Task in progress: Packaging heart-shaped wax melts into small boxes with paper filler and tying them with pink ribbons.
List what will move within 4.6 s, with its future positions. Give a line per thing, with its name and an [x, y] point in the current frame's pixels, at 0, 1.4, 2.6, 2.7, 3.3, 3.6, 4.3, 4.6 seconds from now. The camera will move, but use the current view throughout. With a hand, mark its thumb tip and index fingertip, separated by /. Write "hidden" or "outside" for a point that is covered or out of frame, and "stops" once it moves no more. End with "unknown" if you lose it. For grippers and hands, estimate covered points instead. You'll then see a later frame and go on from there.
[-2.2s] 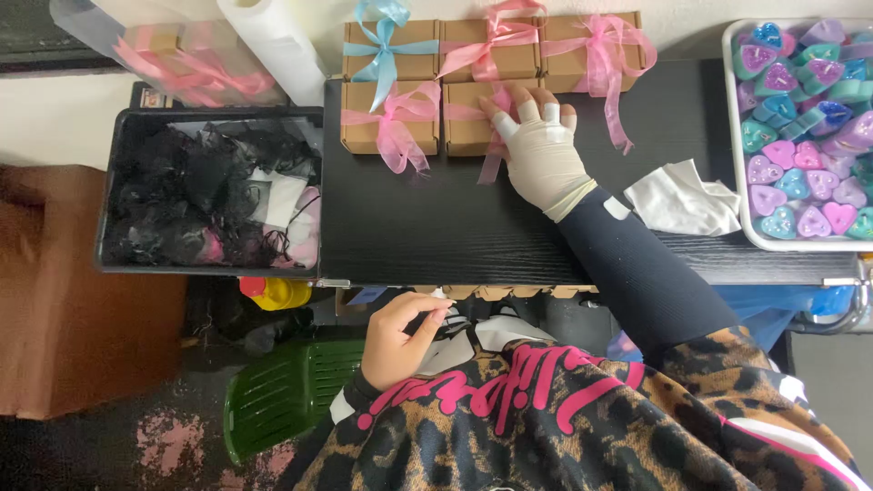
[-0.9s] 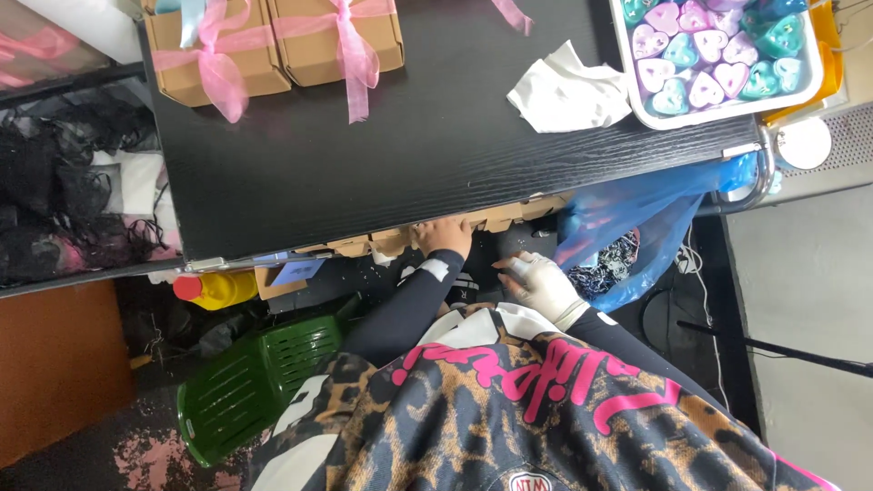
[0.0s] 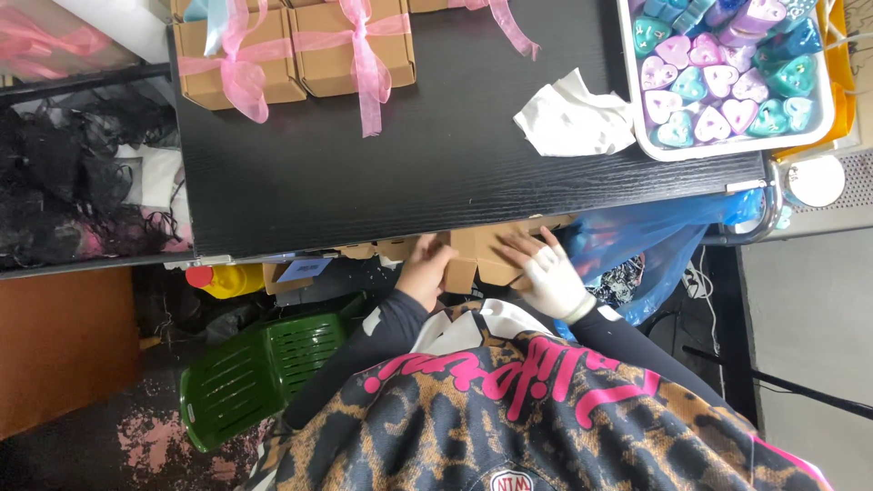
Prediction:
open brown cardboard box: [484, 254] [465, 135] [513, 105] stops
bunch of black and white shredded paper: hidden hidden hidden hidden [605, 250] [610, 241] [585, 236] [569, 238]
left hand: [452, 251]/[448, 235] [436, 176]/[436, 131] [549, 251]/[544, 239] [544, 253]/[548, 237] [535, 249]/[550, 228] [529, 239]/[538, 226] [580, 261]/[568, 228] [552, 255]/[548, 238]
right hand: [512, 288]/[504, 249] [608, 260]/[681, 260] [586, 257]/[588, 258] [612, 257]/[620, 255] [607, 264]/[615, 253] [629, 249]/[631, 242] [603, 240]/[598, 226] [595, 241]/[581, 226]

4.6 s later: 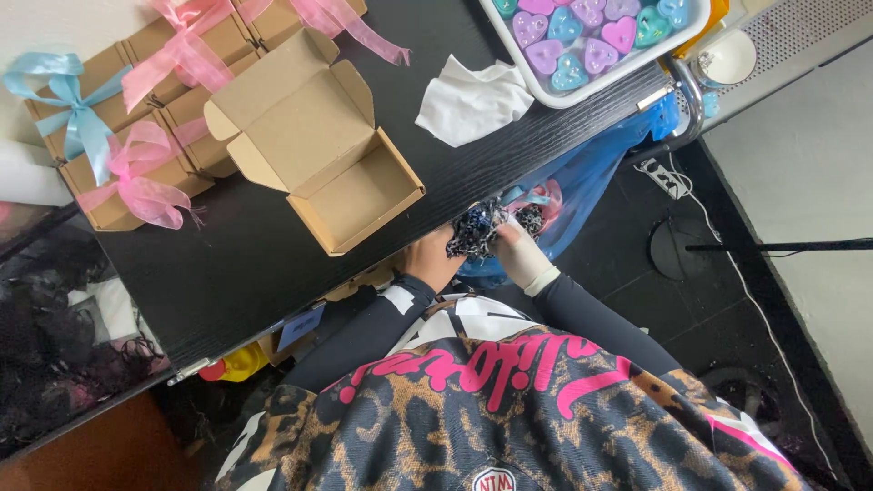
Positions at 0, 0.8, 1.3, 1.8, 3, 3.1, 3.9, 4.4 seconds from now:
bunch of black and white shredded paper: [476, 229] [500, 219] [502, 226] [566, 208] [395, 291] [403, 286] [367, 310] [389, 285]
left hand: [465, 253]/[455, 237] [462, 244]/[462, 227] [478, 259]/[468, 218] [446, 242]/[461, 221] [469, 242]/[458, 233] [465, 243]/[457, 234] [449, 257]/[447, 252] [442, 260]/[440, 258]
right hand: [502, 222]/[486, 212] [521, 211]/[512, 198] [532, 205]/[516, 191] [571, 203]/[570, 182] [389, 315]/[382, 285] [404, 291]/[394, 281] [351, 337]/[325, 290] [399, 285]/[373, 292]

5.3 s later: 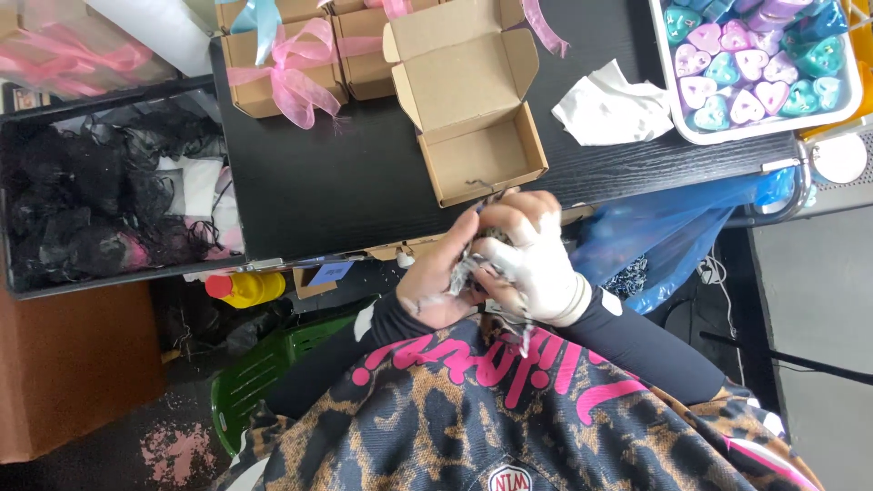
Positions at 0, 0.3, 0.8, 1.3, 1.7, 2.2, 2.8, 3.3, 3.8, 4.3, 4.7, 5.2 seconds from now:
open brown cardboard box: [468, 109] [468, 109] [468, 109] [468, 109] [468, 109] [468, 109] [468, 109] [468, 109] [468, 155] [468, 163] stops
bunch of black and white shredded paper: [484, 266] [461, 252] [467, 238] [441, 245] [439, 261] hidden hidden [433, 194] [466, 211] stops
left hand: [464, 214]/[506, 217] [451, 222]/[466, 210] [423, 200]/[462, 209] [388, 197]/[454, 155] [408, 217]/[471, 172] [460, 211]/[469, 192] [439, 207]/[489, 189] [451, 177]/[432, 157] [477, 252]/[472, 177] [476, 271]/[453, 238] [457, 272]/[452, 231] [471, 264]/[461, 209]
right hand: [478, 291]/[472, 256] [459, 270]/[464, 222] [436, 294]/[410, 275] [443, 304]/[424, 280] [449, 256]/[421, 219] [444, 257]/[412, 227] [454, 288]/[432, 251] [491, 224]/[501, 190] [510, 255]/[525, 219] [474, 281]/[478, 217] [503, 280]/[512, 224] [486, 276]/[480, 210]

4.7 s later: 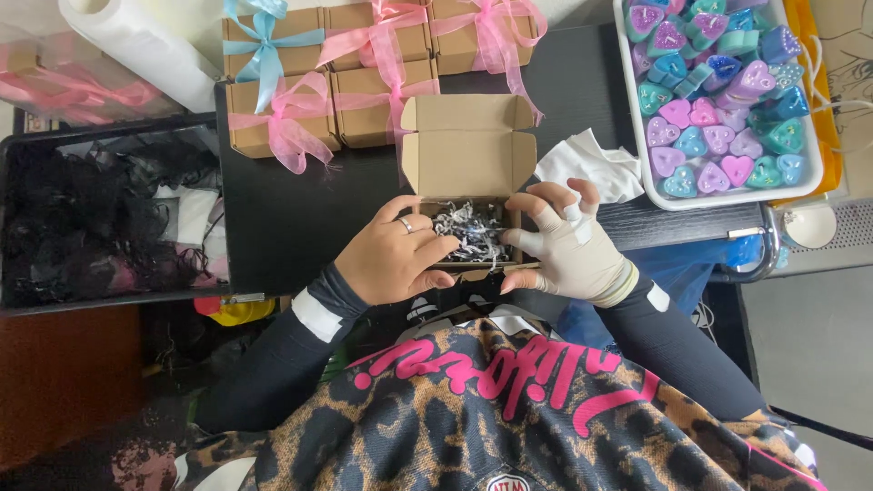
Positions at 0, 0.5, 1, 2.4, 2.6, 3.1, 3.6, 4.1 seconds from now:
open brown cardboard box: [468, 184] [467, 181] [482, 143] stops
bunch of black and white shredded paper: [468, 232] [469, 231] [470, 230] [494, 195] stops
white wiping cloth: [589, 166] [589, 166] [589, 166] [589, 166] [592, 162] [671, 228] hidden hidden
left hand: [456, 283]/[453, 244] [470, 277]/[461, 224] [458, 291]/[451, 245] [477, 284]/[473, 253] [487, 267]/[492, 239] [516, 262]/[524, 254] [515, 270]/[524, 256] [510, 261]/[519, 247]
right hand: [499, 294]/[510, 240] [484, 289]/[480, 226] [495, 291]/[497, 235] [529, 256]/[537, 235] [564, 211]/[577, 163] [657, 223]/[649, 206] [720, 88]/[786, 62] [709, 101]/[770, 88]

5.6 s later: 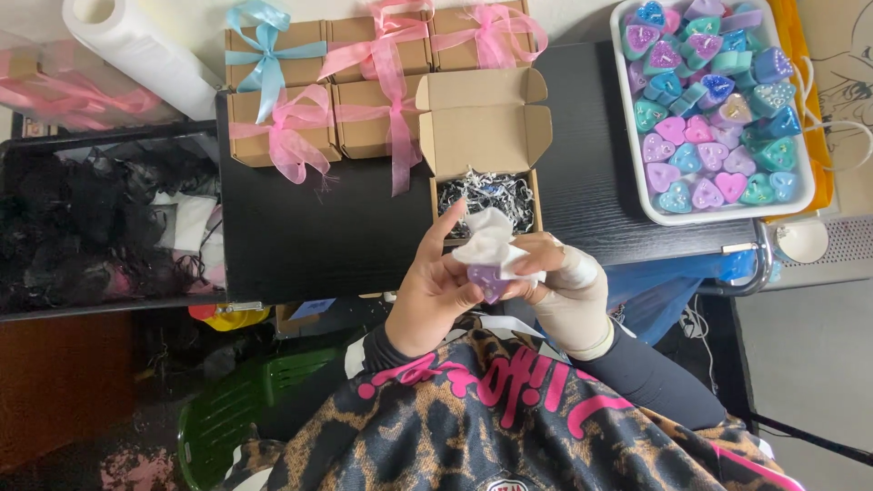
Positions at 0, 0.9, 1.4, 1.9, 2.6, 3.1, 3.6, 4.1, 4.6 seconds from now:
white wiping cloth: [491, 245] [502, 253] [519, 334] [551, 304] hidden hidden [550, 290] [521, 238] [500, 257]
purple heart wax melt: [488, 281] [516, 288] [526, 302] [483, 285] [418, 238] [411, 233] stops
teal dotted heart wax melt: hidden hidden hidden hidden hidden [674, 131] [501, 273] [492, 286] [490, 286]
left hand: [480, 291]/[459, 206] [514, 307]/[512, 272] [527, 354]/[539, 285] [502, 316]/[490, 263] [428, 256]/[416, 221] [423, 253]/[401, 217] [501, 297]/[494, 244] [470, 282]/[467, 234] [470, 283]/[466, 231]
right hand: [505, 294]/[515, 273] [554, 278]/[534, 238] [552, 317]/[495, 272] [536, 308]/[515, 303] [677, 115]/[714, 83] [684, 121]/[693, 110] [503, 269]/[500, 258] [528, 238]/[527, 192] [505, 285]/[508, 243]

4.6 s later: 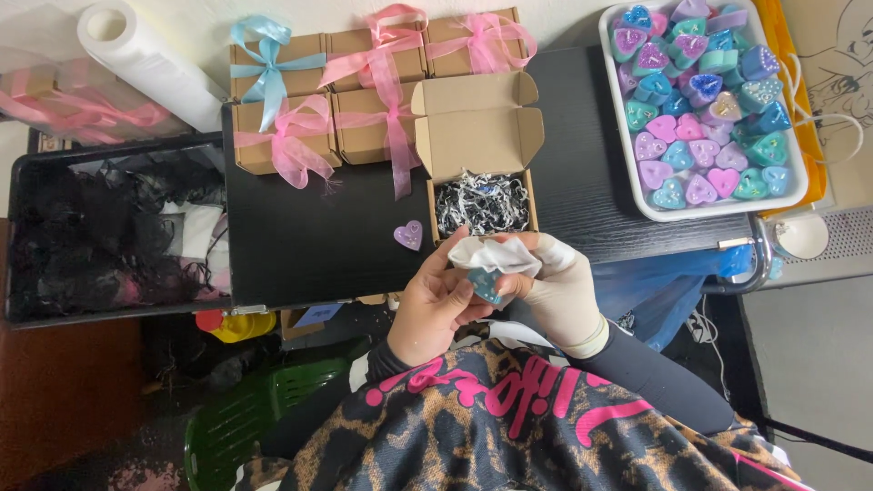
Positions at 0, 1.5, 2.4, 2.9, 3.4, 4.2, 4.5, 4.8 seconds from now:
white wiping cloth: [494, 255] [511, 290] [579, 239] [579, 179] [614, 151] [625, 169] stops
teal dotted heart wax melt: [486, 285] [505, 286] [459, 277] [436, 277] [413, 278] [391, 259] stops
left hand: [466, 282]/[462, 232] [494, 293]/[505, 263] [485, 299]/[460, 252] [463, 298]/[436, 255] [439, 297]/[411, 256] [401, 276]/[379, 249] [400, 279]/[370, 236] [224, 252]/[213, 244]
right hand: [500, 283]/[503, 242] [534, 291]/[476, 252] [605, 231]/[590, 217] [537, 233]/[559, 194] [568, 202]/[620, 173] [526, 259]/[527, 236] [458, 254]/[454, 243] [453, 250]/[453, 238]

